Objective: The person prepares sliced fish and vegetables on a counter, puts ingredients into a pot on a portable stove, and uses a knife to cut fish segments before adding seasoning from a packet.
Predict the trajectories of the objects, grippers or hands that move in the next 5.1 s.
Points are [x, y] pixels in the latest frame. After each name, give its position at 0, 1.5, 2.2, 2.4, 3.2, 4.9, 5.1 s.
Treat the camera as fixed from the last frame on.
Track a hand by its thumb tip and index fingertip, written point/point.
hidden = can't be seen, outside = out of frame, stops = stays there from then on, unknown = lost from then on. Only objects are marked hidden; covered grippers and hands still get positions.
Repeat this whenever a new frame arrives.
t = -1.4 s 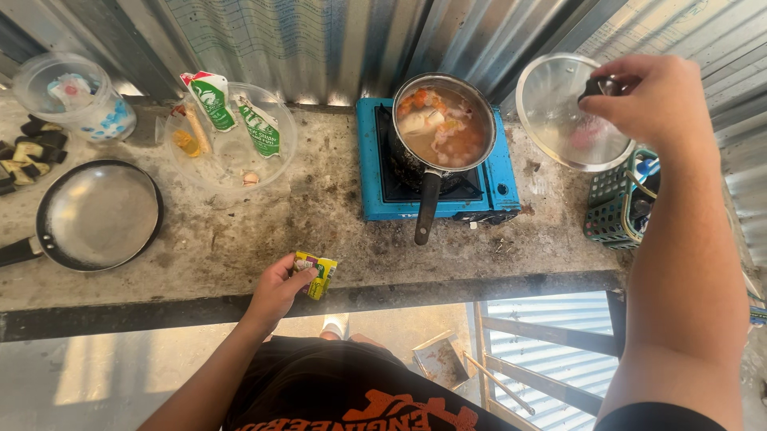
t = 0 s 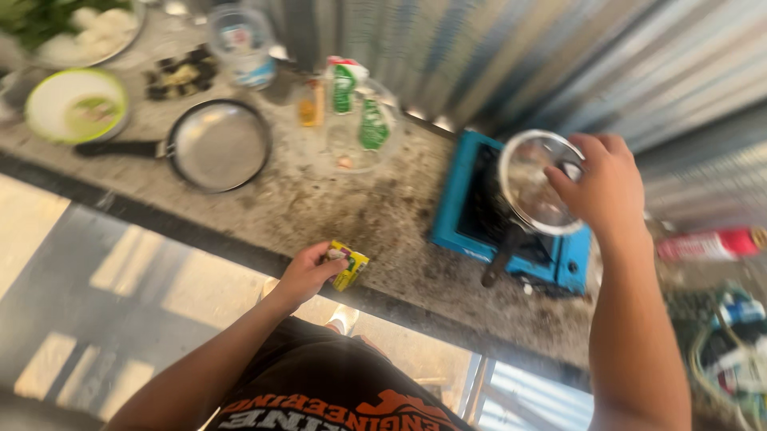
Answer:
yellow seasoning packet: [346, 265] outside outside outside outside hidden hidden
left hand: [343, 262]/[347, 257] outside outside outside outside outside unknown
right hand: [548, 171]/[567, 151] outside outside outside outside outside outside

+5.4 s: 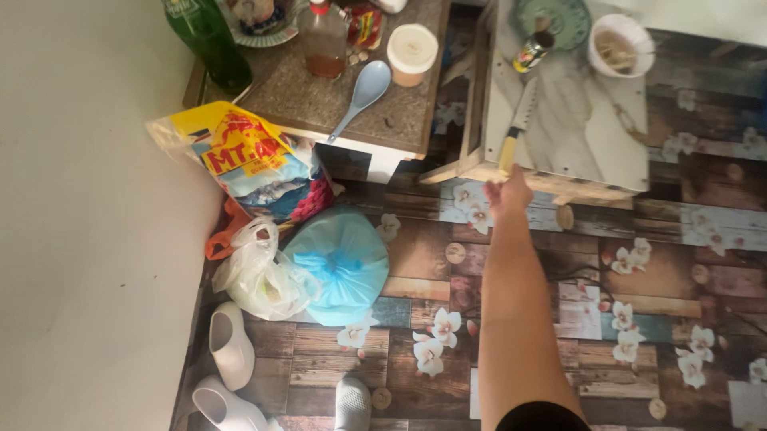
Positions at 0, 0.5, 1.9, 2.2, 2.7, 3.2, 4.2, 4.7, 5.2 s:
kitchen knife with yellowish handle: [518, 123] [518, 145] hidden hidden hidden hidden hidden hidden hidden
right hand: [510, 164]/[504, 174] [509, 195]/[504, 198] unknown

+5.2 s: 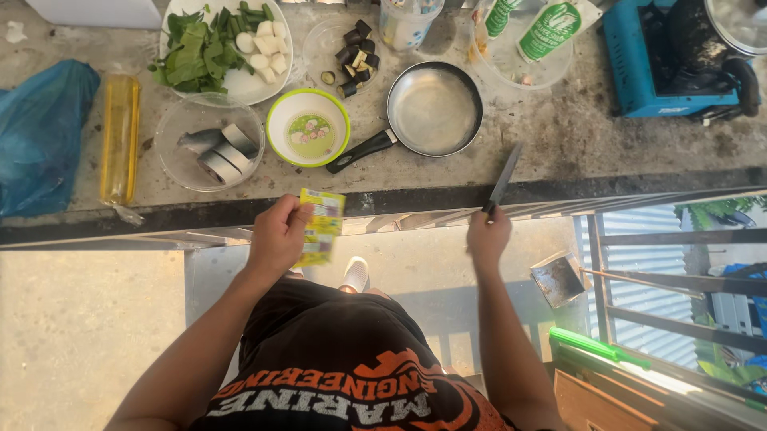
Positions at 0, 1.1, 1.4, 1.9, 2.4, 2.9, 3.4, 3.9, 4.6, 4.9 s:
yellow seasoning packet: [319, 226] [40, 423] [101, 326] [317, 258] [261, 268] [243, 282] [344, 206] [603, 195] [478, 210] [474, 211]
kitchen knife with yellowish handle: [499, 194] [496, 183] [492, 178] stops
left hand: [312, 210]/[302, 220] [64, 369]/[70, 374] [123, 309]/[128, 308] [321, 224]/[318, 233] [256, 273]/[248, 269] [244, 282]/[230, 263] [273, 236]/[244, 188] [320, 212]/[318, 185] outside unknown
right hand: [478, 210]/[479, 207] [481, 192]/[498, 194] [483, 188]/[501, 186] [331, 228]/[330, 218] [272, 251]/[274, 250] [252, 274]/[264, 263] [342, 169]/[333, 179] [569, 170]/[561, 182] [493, 184]/[483, 191] [483, 187]/[471, 193]

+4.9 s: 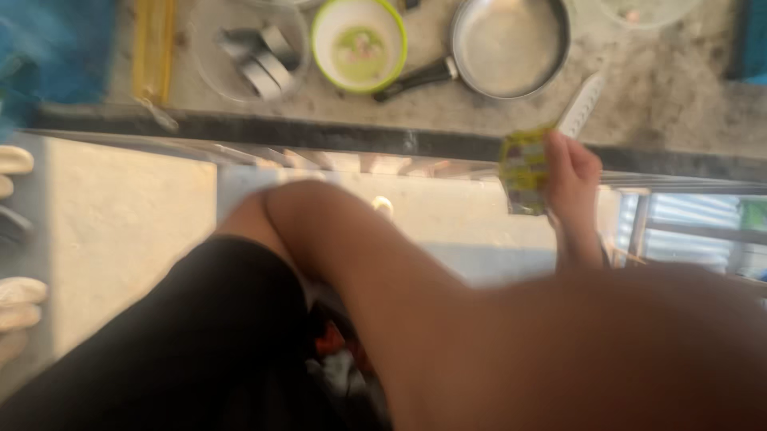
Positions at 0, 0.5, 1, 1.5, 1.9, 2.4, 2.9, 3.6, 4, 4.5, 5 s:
yellow seasoning packet: [526, 171] [517, 171] [494, 170] [436, 156] [501, 179] [436, 182] [417, 178] [444, 170] [423, 183] [425, 189] [396, 163]
right hand: [543, 145]/[527, 150] [541, 142]/[525, 152] [520, 143]/[512, 158] [457, 158]/[457, 175] [491, 159]/[478, 185] [436, 167]/[444, 183] [439, 185]/[449, 190] [438, 163]/[437, 170] [444, 170]/[441, 181] [440, 167]/[442, 171] [414, 161]/[416, 163]

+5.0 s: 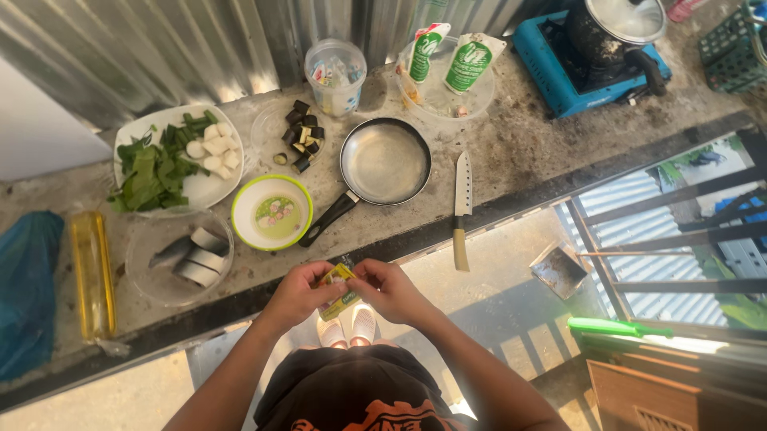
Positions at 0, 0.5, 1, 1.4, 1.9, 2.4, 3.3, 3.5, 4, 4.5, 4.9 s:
glass pot lid with black knob: [626, 13] [626, 13] [626, 13] [626, 13] [626, 13] [626, 13] [635, 3] [627, 5] outside outside [590, 59]
yellow seasoning packet: [338, 291] [348, 276] [464, 224] [468, 228] [464, 231] [449, 238] [432, 222] [454, 207] [504, 186] [519, 180] [510, 179]
left hand: [344, 286]/[344, 281] [356, 282]/[359, 275] [465, 224]/[464, 220] [471, 222]/[466, 220] [462, 225]/[456, 225] [399, 224]/[408, 214] [436, 214]/[429, 214] [458, 200]/[450, 201] [508, 178]/[497, 180] [524, 173]/[513, 175] [513, 173]/[504, 175]
right hand: [351, 285]/[354, 285] [363, 275]/[365, 273] [485, 217]/[482, 210] [483, 218]/[480, 215] [460, 203]/[459, 211] [449, 195]/[450, 208] outside outside outside outside [628, 53]/[622, 36]

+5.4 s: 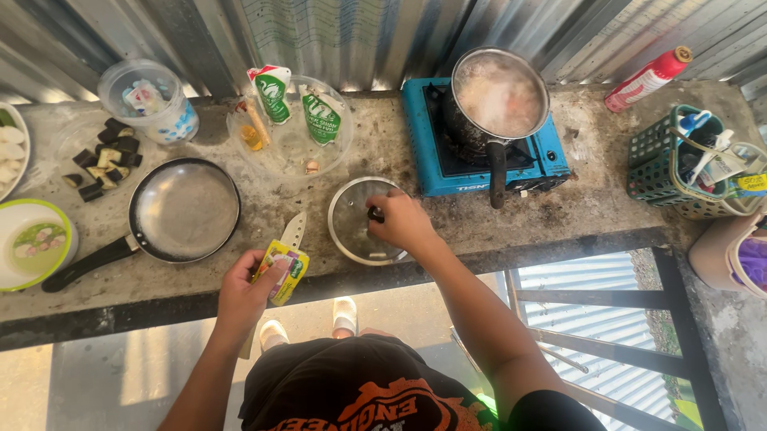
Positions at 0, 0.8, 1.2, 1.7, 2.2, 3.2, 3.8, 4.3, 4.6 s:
yellow seasoning packet: [282, 272] [301, 273] [300, 271] [321, 277] [349, 252] [193, 303] [250, 277] [253, 281] [254, 282]
kitchen knife with yellowish handle: [286, 241] [286, 241] [286, 241] [286, 241] [286, 241] [275, 280] [308, 297] [287, 295] [285, 292]
left hand: [282, 265]/[282, 260] [301, 266]/[301, 263] [301, 263]/[301, 262] [325, 275]/[326, 272] [215, 284]/[238, 284] [185, 295]/[197, 289] [248, 267]/[246, 260] stops
right hand: [373, 225]/[369, 206] [403, 220]/[402, 206] [517, 221]/[523, 210] [337, 253]/[345, 264] [324, 222]/[332, 229] [224, 317]/[254, 295] [294, 321]/[304, 318] [273, 322]/[284, 308] [263, 329]/[283, 315]

